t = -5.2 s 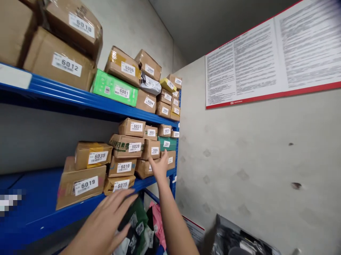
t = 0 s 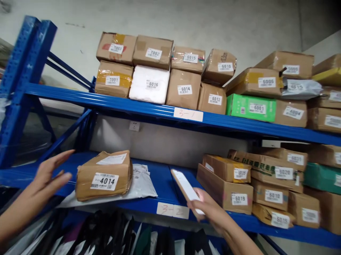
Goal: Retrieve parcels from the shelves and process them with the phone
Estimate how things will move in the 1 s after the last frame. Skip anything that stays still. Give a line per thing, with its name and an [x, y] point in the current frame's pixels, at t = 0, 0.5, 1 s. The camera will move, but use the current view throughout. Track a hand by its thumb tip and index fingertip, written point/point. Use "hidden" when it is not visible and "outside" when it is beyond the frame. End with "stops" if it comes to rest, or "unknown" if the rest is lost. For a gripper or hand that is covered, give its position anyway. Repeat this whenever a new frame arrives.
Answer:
smartphone: [188, 191] [184, 235] outside
taped brown parcel 4014: [104, 177] [104, 174] [117, 175]
grey plastic mailer: [137, 184] [136, 185] [147, 186]
left hand: [82, 180]/[80, 159] [90, 155]/[97, 171] [112, 165]/[112, 171]

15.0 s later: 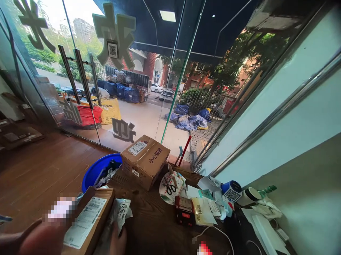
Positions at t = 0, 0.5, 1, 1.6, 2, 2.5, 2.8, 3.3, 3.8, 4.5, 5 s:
smartphone: hidden hidden [173, 247] [166, 251] outside outside outside outside outside outside outside
large cardboard box with Chinese print: [145, 160] [143, 155] [142, 165] [119, 213] stops

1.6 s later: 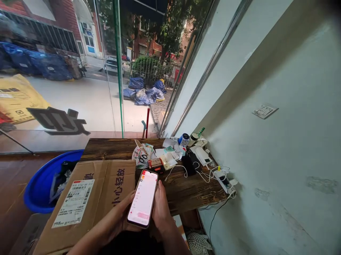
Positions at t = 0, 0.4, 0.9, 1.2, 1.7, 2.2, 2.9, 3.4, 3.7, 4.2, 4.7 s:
smartphone: [143, 198] [150, 202] [149, 204] [148, 205] [147, 203] [147, 205] [145, 205] [143, 204] [137, 206] [134, 207] [136, 203]
left hand: [136, 192]/[142, 188] [145, 212]/[144, 188] [143, 205]/[143, 189] [141, 209]/[141, 190] [141, 209]/[144, 187] [142, 209]/[142, 188] [139, 209]/[139, 189] [133, 211]/[137, 188] [127, 214]/[130, 190] [124, 212]/[127, 191] [125, 210]/[128, 188]
right hand: [159, 178]/[143, 179] [151, 207]/[152, 188] [149, 208]/[151, 190] [156, 194]/[151, 189] [159, 190]/[150, 195] [158, 193]/[151, 193] [157, 220]/[158, 196] [155, 228]/[147, 212] [150, 227]/[143, 215] stops

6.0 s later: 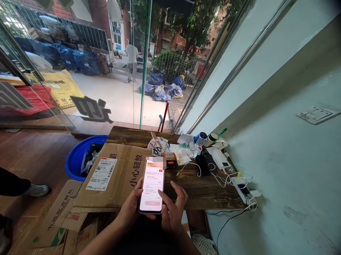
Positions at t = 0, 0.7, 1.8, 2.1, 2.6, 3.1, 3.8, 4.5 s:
smartphone: [152, 186] [152, 188] [152, 192] [153, 191] stops
left hand: [144, 187]/[145, 172] [145, 190]/[144, 174] [143, 196]/[153, 178] [142, 195]/[151, 178] [143, 193]/[148, 177] [144, 193]/[151, 179] [145, 194]/[150, 178] [146, 195]/[150, 178]
right hand: [165, 204]/[158, 191] [166, 204]/[168, 186] [158, 185]/[155, 180] [160, 185]/[155, 181] unknown

